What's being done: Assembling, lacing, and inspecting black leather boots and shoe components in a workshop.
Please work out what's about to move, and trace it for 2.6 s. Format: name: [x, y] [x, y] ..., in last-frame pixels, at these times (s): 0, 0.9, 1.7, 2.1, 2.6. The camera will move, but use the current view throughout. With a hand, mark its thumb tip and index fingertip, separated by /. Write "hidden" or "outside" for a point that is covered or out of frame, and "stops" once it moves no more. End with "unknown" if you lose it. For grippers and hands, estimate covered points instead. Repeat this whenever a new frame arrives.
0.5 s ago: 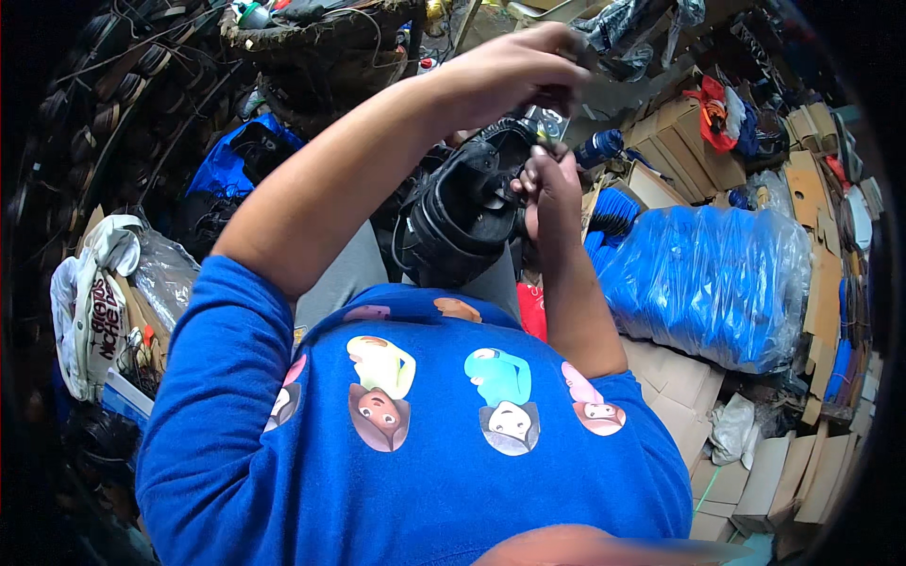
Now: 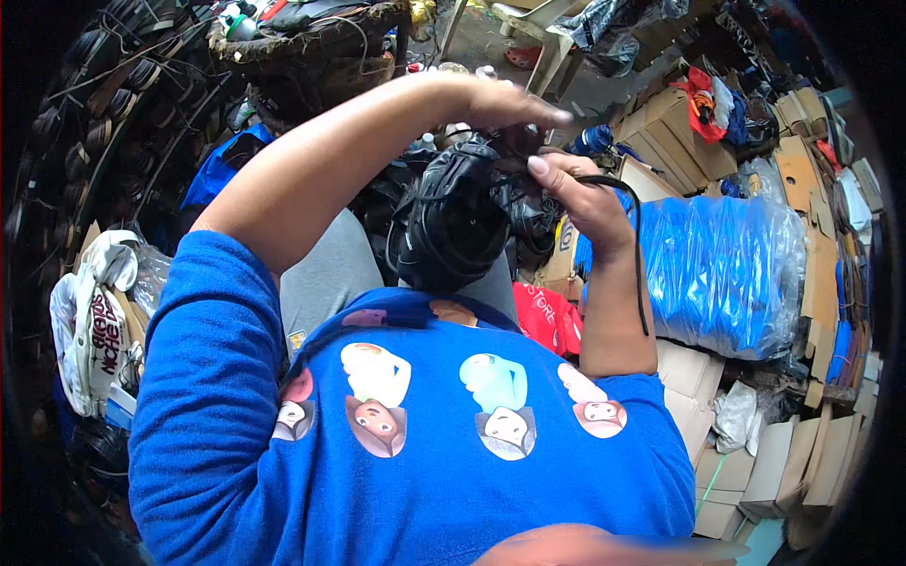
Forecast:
black leather boot with laces: [456, 212] [460, 198] [466, 208] [459, 195] [452, 232]
left hand: [564, 124]/[541, 137] [469, 37]/[487, 43] [466, 160]/[471, 135] [437, 145]/[437, 145] [489, 172]/[495, 159]
right hand: [533, 171]/[519, 173] [568, 187]/[552, 183] [537, 213]/[541, 193] [562, 206]/[544, 213] [472, 173]/[459, 151]

